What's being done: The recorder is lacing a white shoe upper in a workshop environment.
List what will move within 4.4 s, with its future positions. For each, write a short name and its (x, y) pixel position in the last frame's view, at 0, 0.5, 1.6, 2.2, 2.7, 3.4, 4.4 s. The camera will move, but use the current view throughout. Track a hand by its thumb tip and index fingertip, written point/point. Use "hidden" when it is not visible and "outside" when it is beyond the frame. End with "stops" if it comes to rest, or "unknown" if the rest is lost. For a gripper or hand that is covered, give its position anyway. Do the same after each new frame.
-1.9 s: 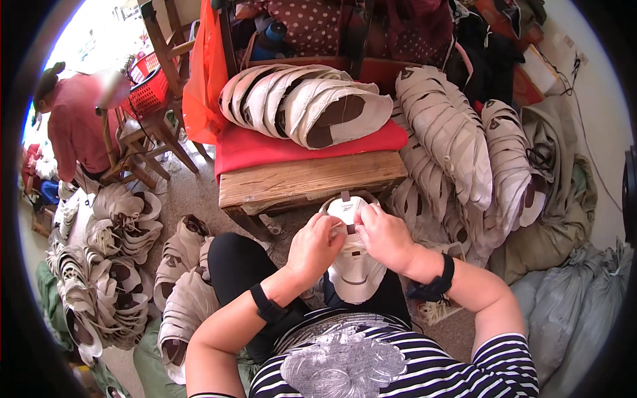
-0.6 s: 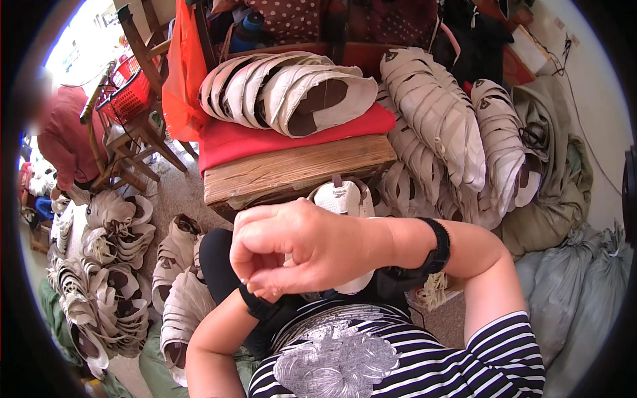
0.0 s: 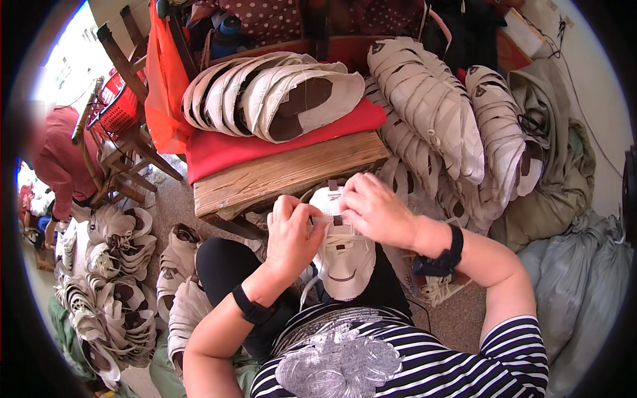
white shoelace: (340, 239) (341, 237) (332, 236) (336, 233) (342, 226) (332, 225) (340, 237)
left hand: (321, 225)/(317, 220) (328, 223)/(325, 219) (313, 257)/(315, 246) (311, 244)/(309, 242) (311, 235)/(309, 231) (283, 228)/(280, 225) (322, 227)/(313, 228)
right hand: (345, 218)/(346, 211) (352, 212)/(356, 207) (350, 230)/(354, 222) (355, 217)/(360, 206) (379, 197)/(383, 192) (363, 210)/(368, 212) (351, 229)/(356, 220)

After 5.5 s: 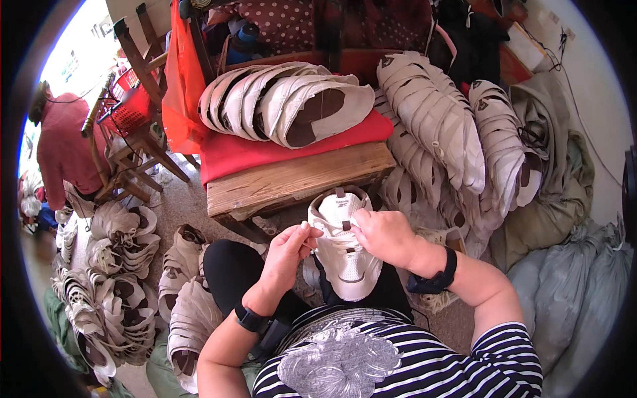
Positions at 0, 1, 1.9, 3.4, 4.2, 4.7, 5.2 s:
white shoelace: (342, 239) (340, 227) (342, 235) (345, 235) (353, 232) (354, 233) (348, 234)
left hand: (305, 224)/(320, 234) (208, 215)/(213, 215) (274, 228)/(276, 220) (315, 232)/(316, 219) (354, 205)/(347, 208) (356, 215)/(357, 211) (326, 188)/(333, 190)
right hand: (354, 233)/(362, 225) (377, 217)/(375, 221) (430, 226)/(426, 220) (371, 217)/(366, 207) (356, 209)/(359, 211) (369, 217)/(369, 208) (318, 225)/(309, 227)

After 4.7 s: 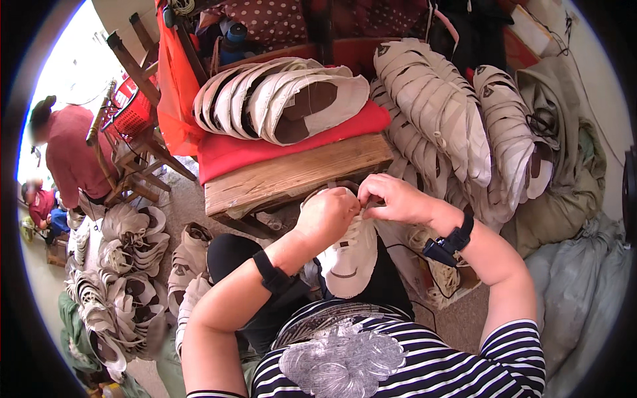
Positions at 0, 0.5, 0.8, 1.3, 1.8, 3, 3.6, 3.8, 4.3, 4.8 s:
white shoelace: (350, 230) (316, 242) (319, 235) (340, 224) (336, 221) (340, 223) (347, 221) (342, 222) (325, 228) (325, 228)
left hand: (354, 211)/(355, 207) (312, 187)/(320, 189) (259, 190)/(264, 194) (300, 215)/(298, 215) (309, 222)/(309, 215) (313, 220)/(310, 216) (332, 199)/(331, 206) (295, 203)/(302, 207) (324, 259)/(315, 253) (314, 244)/(311, 242)
right hand: (368, 213)/(367, 204) (311, 223)/(304, 225) (361, 164)/(350, 178) (374, 196)/(371, 208) (378, 198)/(377, 209) (365, 203)/(366, 187) (361, 210)/(368, 210) (363, 206)/(367, 208) (336, 190)/(339, 191) (347, 192)/(349, 192)

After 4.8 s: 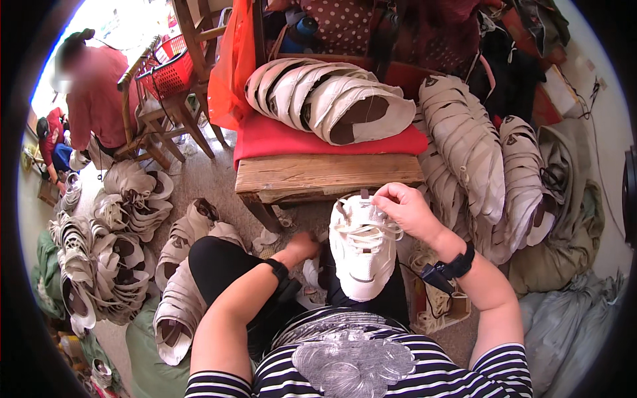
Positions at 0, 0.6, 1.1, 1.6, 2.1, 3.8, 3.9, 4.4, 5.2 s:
white shoe upper: (362, 246) (368, 231) (368, 231) hidden hidden hidden hidden hidden hidden
white shoe upper: hidden (288, 248) (340, 209) (374, 245) (362, 253) (377, 241) (377, 241) (377, 241) (365, 244)
white shoelace: hidden hidden hidden hidden hidden (412, 259) (409, 261) (365, 281) (372, 250)
left hand: (318, 248)/(315, 246) (296, 289)/(294, 285) (319, 273)/(317, 255) (368, 225)/(357, 187) (346, 225)/(337, 196) (351, 283)/(356, 295) (352, 284)/(356, 296) (371, 291)/(377, 299) (354, 255)/(367, 247)
right hand: (373, 201)/(373, 201) (324, 214)/(301, 242) (380, 236)/(359, 226) (415, 235)/(412, 231) (379, 210)/(375, 190) (458, 238)/(461, 238) (457, 239)/(460, 239) (372, 282)/(366, 271) (384, 254)/(389, 250)

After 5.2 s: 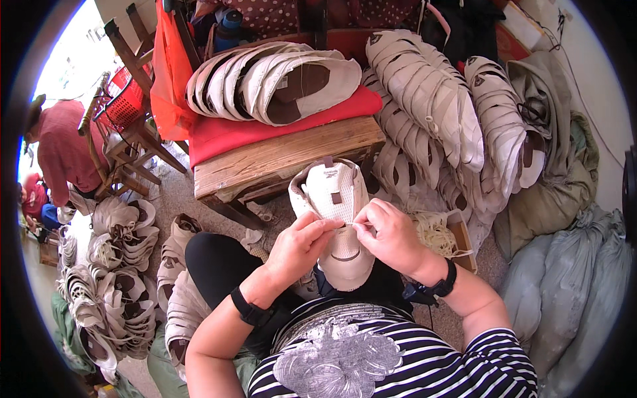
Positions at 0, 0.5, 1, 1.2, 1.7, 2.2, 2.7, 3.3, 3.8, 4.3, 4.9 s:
white shoelace: (345, 226) (338, 230) (341, 227) (342, 227) (341, 226) (320, 226) (332, 232) (351, 228) (342, 226) stops
left hand: (328, 235)/(340, 223) (331, 238)/(336, 224) (333, 238)/(337, 224) (333, 238)/(337, 223) (333, 235)/(333, 226) (137, 238)/(137, 237) (161, 231)/(166, 224) (320, 234)/(322, 237) (321, 233)/(324, 239) (323, 235)/(321, 237) (321, 238)/(319, 217)
right hand: (360, 227)/(364, 222) (352, 228)/(354, 226) (349, 223)/(355, 215) (352, 225)/(356, 218) (348, 220)/(350, 220) (384, 228)/(386, 227) (433, 227)/(427, 228) (456, 244)/(454, 246) (364, 222)/(364, 227) (358, 227)/(358, 220) (361, 222)/(348, 208)

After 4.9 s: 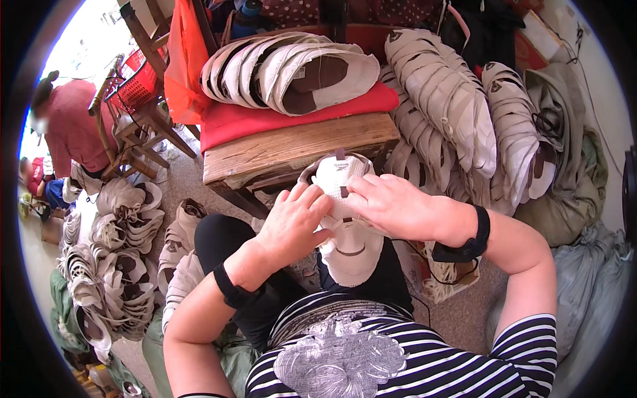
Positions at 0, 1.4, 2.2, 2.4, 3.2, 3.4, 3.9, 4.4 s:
white shoelace: (346, 222) (350, 213) (335, 210) (340, 182) (320, 197) (325, 202) (331, 213) (325, 192)
left hand: (328, 231)/(328, 210) (345, 200)/(346, 199) (319, 193)/(325, 189) (316, 191)/(330, 182) (296, 197)/(305, 213) (325, 235)/(324, 242) (330, 228)/(331, 232) (276, 162)/(279, 206)
right hand: (369, 218)/(357, 203) (358, 212)/(363, 210) (343, 202)/(342, 198) (361, 132)/(356, 119) (362, 226)/(368, 215) (364, 224)/(367, 218) (367, 237)/(370, 229) (367, 215)/(361, 214)

